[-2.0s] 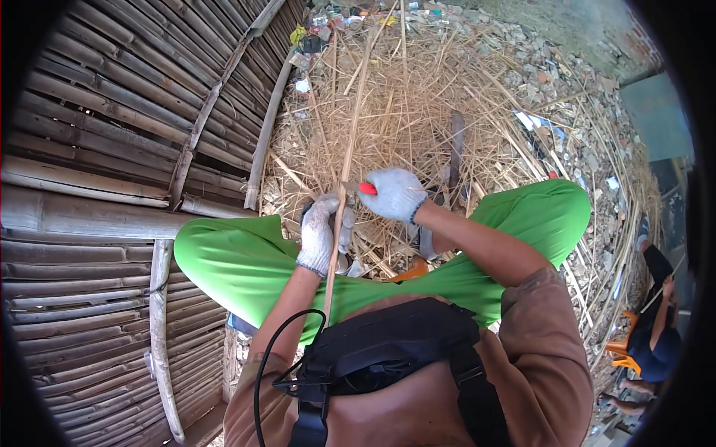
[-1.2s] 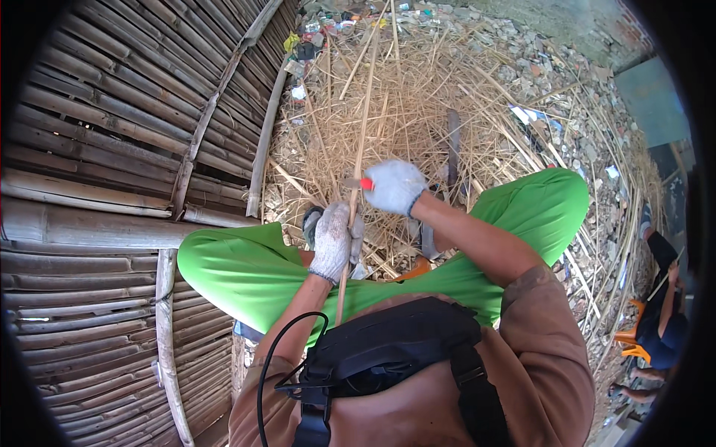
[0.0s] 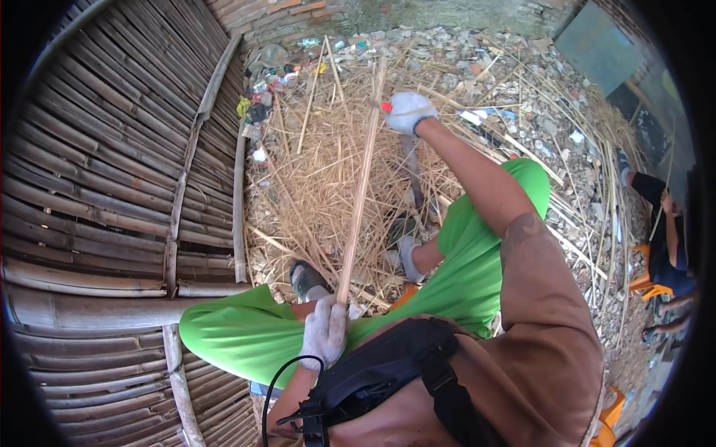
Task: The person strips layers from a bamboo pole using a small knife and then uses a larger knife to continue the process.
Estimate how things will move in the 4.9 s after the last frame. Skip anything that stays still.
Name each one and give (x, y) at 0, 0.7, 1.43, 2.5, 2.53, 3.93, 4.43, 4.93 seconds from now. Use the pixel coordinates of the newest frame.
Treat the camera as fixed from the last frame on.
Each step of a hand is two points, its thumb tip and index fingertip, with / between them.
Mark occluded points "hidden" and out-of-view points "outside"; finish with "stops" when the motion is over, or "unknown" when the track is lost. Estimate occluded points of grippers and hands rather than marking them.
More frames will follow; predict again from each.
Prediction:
long bamboo strip: (356, 223) (306, 218) (315, 218) (356, 221) (352, 221) (322, 224) (353, 219) (321, 227)
small red-handled knife: (386, 107) (395, 108) (325, 225) (429, 69) (447, 66) (336, 209) (468, 79) (334, 190)
left hand: (339, 308)/(339, 301) (311, 267)/(321, 267) (320, 249)/(325, 253) (317, 315)/(328, 322) (315, 320)/(327, 326) (321, 248)/(326, 252) (323, 309)/(329, 305) (312, 249)/(317, 242)
right hand: (390, 115)/(395, 112) (396, 119)/(406, 119) (333, 229)/(339, 223) (441, 72)/(447, 72) (449, 71)/(456, 72) (342, 213)/(351, 208) (462, 81)/(473, 84) (334, 197)/(345, 191)

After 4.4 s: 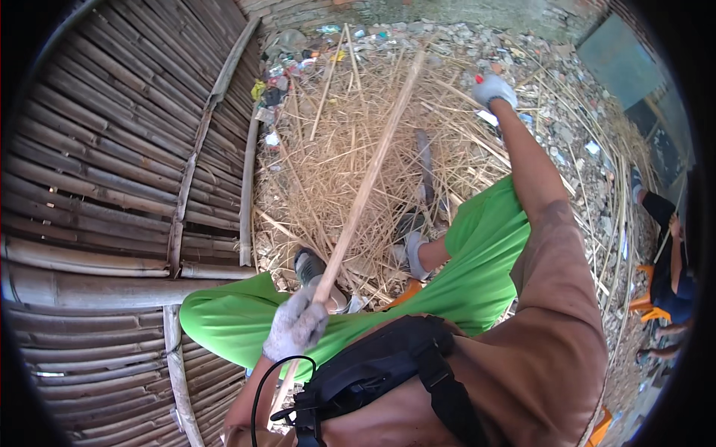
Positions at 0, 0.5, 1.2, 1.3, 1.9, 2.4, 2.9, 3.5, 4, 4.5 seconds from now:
long bamboo strip: (356, 215) (323, 221) (323, 219) (320, 219) (351, 232) (314, 216) (317, 225) (326, 231) (343, 240) (339, 245)
small red-handled knife: (479, 79) (338, 184) (337, 192) (333, 192) (457, 72) (332, 196) (341, 181) (370, 194) (359, 223) (358, 228)
left hand: (321, 304)/(327, 299) (313, 243)/(318, 236) (324, 257)/(319, 248) (320, 263)/(315, 253) (322, 331)/(318, 315) (315, 246)/(328, 247) (322, 257)/(332, 267) (332, 247)/(339, 259) (347, 241)/(356, 251) (341, 241)/(351, 254)
right hand: (472, 80)/(483, 84) (338, 191)/(349, 186) (346, 198)/(352, 195) (342, 197)/(350, 193) (459, 77)/(468, 78) (330, 206)/(342, 203) (340, 189)/(352, 190) (366, 209)/(377, 201) (355, 236)/(364, 228) (354, 240)/(363, 233)

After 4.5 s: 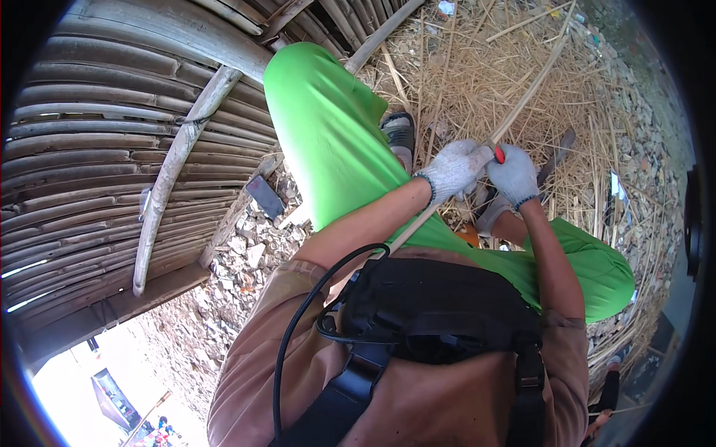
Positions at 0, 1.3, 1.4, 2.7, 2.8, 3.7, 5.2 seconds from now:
long bamboo strip: (483, 153) (545, 150) (550, 159) (512, 116) (516, 116) (525, 143) (535, 127)
small red-handled knife: (499, 154) (604, 105) (634, 115) (503, 129) (505, 128) (657, 128) (573, 98)
left hand: (491, 153)/(483, 170) (480, 204)/(471, 212) (457, 219)/(450, 219) (498, 137)/(495, 143) (498, 141)/(492, 147) (408, 213)/(403, 211) (488, 176)/(473, 177)
right hand: (489, 160)/(496, 161) (603, 114)/(602, 116) (632, 122)/(631, 123) (504, 139)/(508, 142) (508, 135)/(513, 137) (653, 134)/(654, 139) (576, 109)/(577, 112)

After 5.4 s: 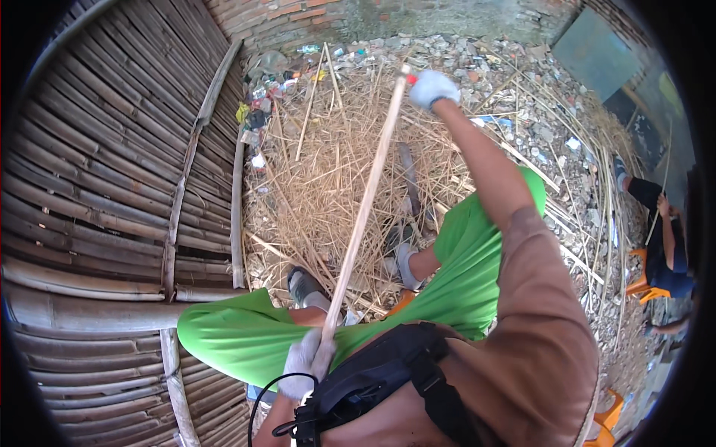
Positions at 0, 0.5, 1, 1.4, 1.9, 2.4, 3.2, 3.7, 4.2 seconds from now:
long bamboo strip: (360, 227) (300, 223) (305, 226) (312, 225) (339, 221) (308, 219) (306, 224) (321, 215) (336, 209)
small red-handled knife: (411, 79) (399, 105) (318, 214) (325, 194) (373, 98) (384, 107) (319, 203) (350, 104) (426, 79)
left hand: (329, 341)/(327, 334) (308, 279)/(314, 280) (311, 249)/(315, 255) (318, 257)/(320, 267) (328, 329)/(326, 325) (312, 301)/(317, 299) (316, 250)/(311, 258) (318, 306)/(313, 303) (320, 327)/(320, 321)
right hand: (415, 88)/(420, 87) (400, 117)/(408, 116) (325, 222)/(333, 217) (334, 200)/(339, 194) (380, 109)/(384, 108) (381, 119)/(389, 119) (331, 204)/(335, 199) (357, 114)/(362, 114) (407, 79)/(414, 90)

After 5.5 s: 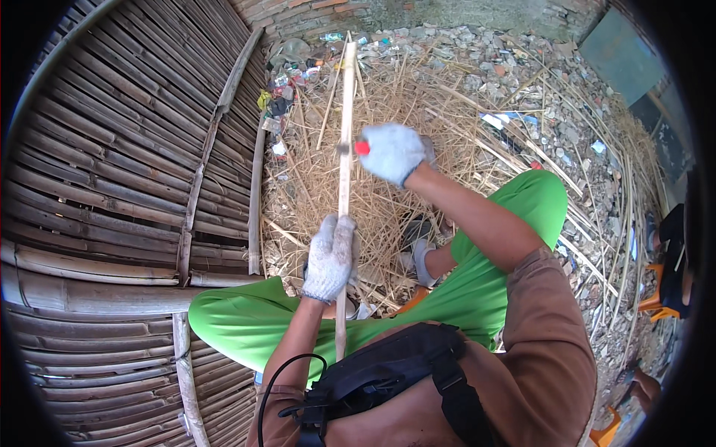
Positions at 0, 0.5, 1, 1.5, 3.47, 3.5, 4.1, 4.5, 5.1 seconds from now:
long bamboo strip: (345, 196) (369, 203) (364, 210) (342, 213) (359, 224) (358, 224) (347, 207) (360, 217) (354, 212)
small red-handled knife: (361, 148) (393, 85) (383, 109) (351, 177) (373, 141) (371, 141) (383, 130) (385, 109) (379, 127)
left hand: (349, 220)/(354, 230) (378, 242)/(372, 245) (372, 250)/(368, 261) (347, 229)/(359, 239) (362, 274)/(370, 284) (361, 275)/(368, 285) (354, 261)/(351, 271) (363, 279)/(352, 287) (357, 251)/(360, 254)
right hand: (362, 147)/(373, 149) (392, 92)/(399, 94) (386, 116)/(394, 117) (354, 181)/(362, 176) (384, 139)/(392, 138) (380, 144)/(389, 144) (378, 134)/(389, 134) (385, 110)/(396, 110) (356, 136)/(372, 147)

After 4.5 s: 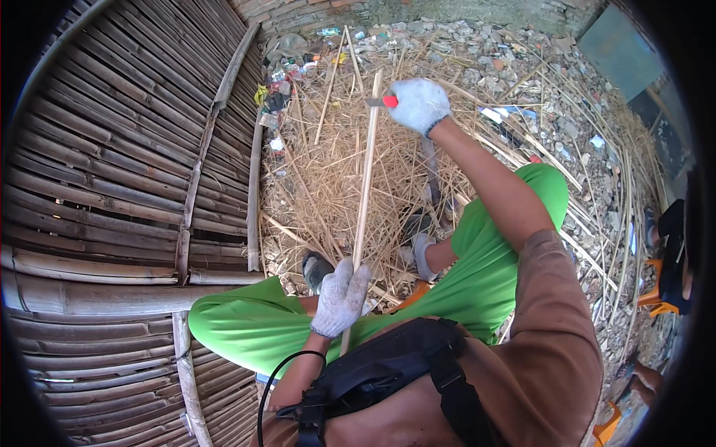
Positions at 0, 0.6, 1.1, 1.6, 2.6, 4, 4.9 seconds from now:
long bamboo strip: (364, 210) (357, 205) (364, 202) (369, 197) (393, 195) (382, 192) (274, 202)
small red-handled knife: (389, 102) (383, 120) (388, 119) (399, 107) (420, 152) (390, 212) hidden
left hand: (366, 274)/(355, 282) (361, 245)/(363, 248) (356, 242)/(368, 240) (365, 251)/(367, 248) (377, 236)/(389, 237) (383, 221)/(388, 226) (270, 215)/(275, 191)
right hand: (389, 102)/(400, 103) (360, 128)/(376, 139) (363, 131)/(372, 144) (374, 114)/(380, 126) (396, 153)/(405, 165) (389, 216)/(396, 216) (437, 209)/(448, 206)

